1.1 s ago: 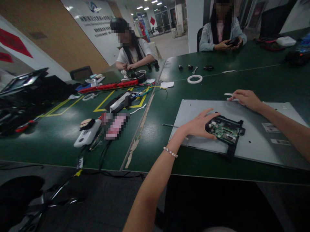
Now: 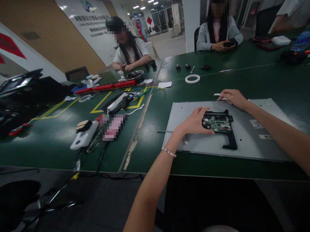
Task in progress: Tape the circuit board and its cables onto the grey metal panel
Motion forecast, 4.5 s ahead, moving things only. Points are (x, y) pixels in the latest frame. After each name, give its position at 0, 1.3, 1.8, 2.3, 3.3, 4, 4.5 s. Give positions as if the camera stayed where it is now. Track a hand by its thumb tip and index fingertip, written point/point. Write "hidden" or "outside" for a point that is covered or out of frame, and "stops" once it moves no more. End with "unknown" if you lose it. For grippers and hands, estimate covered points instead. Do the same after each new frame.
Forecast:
grey metal panel: (232, 129) (229, 125) (227, 124) (223, 123) stops
white tape strip: (222, 99) (262, 94) (258, 94) (248, 100) (220, 116) (230, 124) (229, 130)
white tape strip: (217, 94) (264, 89) (260, 90) (249, 94) (222, 105) (231, 101) (227, 112)
left hand: (214, 135)/(212, 109) (212, 133)/(207, 105) (210, 131)/(205, 104) (213, 115)/(211, 104) (211, 113)/(208, 118) (224, 122)/(220, 129) (221, 128)/(217, 132)
right hand: (221, 95)/(220, 99) (268, 92)/(264, 95) (263, 93)/(260, 94) unknown

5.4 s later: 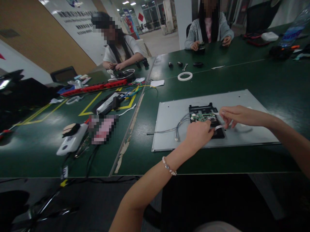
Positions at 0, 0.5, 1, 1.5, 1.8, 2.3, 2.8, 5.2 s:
white tape strip: (217, 113) (217, 116) (220, 109) (210, 118) (211, 115) (187, 108) (191, 104) (193, 108)
white tape strip: hidden hidden hidden (229, 117) (231, 115) (234, 104) (230, 109) hidden
left hand: (214, 129)/(208, 127) (210, 131)/(208, 131) (208, 125)/(206, 127) (210, 119)/(211, 111) (209, 118)/(214, 112) (194, 105)/(195, 107) (187, 109)/(188, 110) (186, 115)/(187, 111)
right hand: (220, 115)/(224, 121) (221, 115)/(225, 122) (227, 111)/(229, 117) (220, 123)/(217, 126) (221, 121)/(217, 123) (225, 111)/(218, 111) (219, 113)/(213, 112) (204, 106)/(198, 105)

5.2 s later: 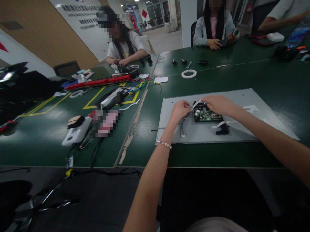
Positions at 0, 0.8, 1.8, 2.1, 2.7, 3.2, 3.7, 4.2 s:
white tape strip: (197, 104) (202, 104) (199, 102) (209, 101) (202, 100) stops
white tape strip: hidden (213, 106) (233, 106) (225, 108) (221, 104) (220, 107) stops
left hand: (189, 111)/(190, 107) (209, 105)/(210, 103) (200, 103)/(203, 94) (208, 103)/(211, 98) (215, 104)/(213, 105) (211, 104)/(212, 101) stops
right hand: (207, 103)/(201, 101) (209, 88)/(210, 111) (225, 102)/(222, 99) (220, 105)/(216, 103) (222, 105)/(219, 103) (222, 112)/(221, 108) (221, 111)/(224, 115) (221, 112)/(224, 115)

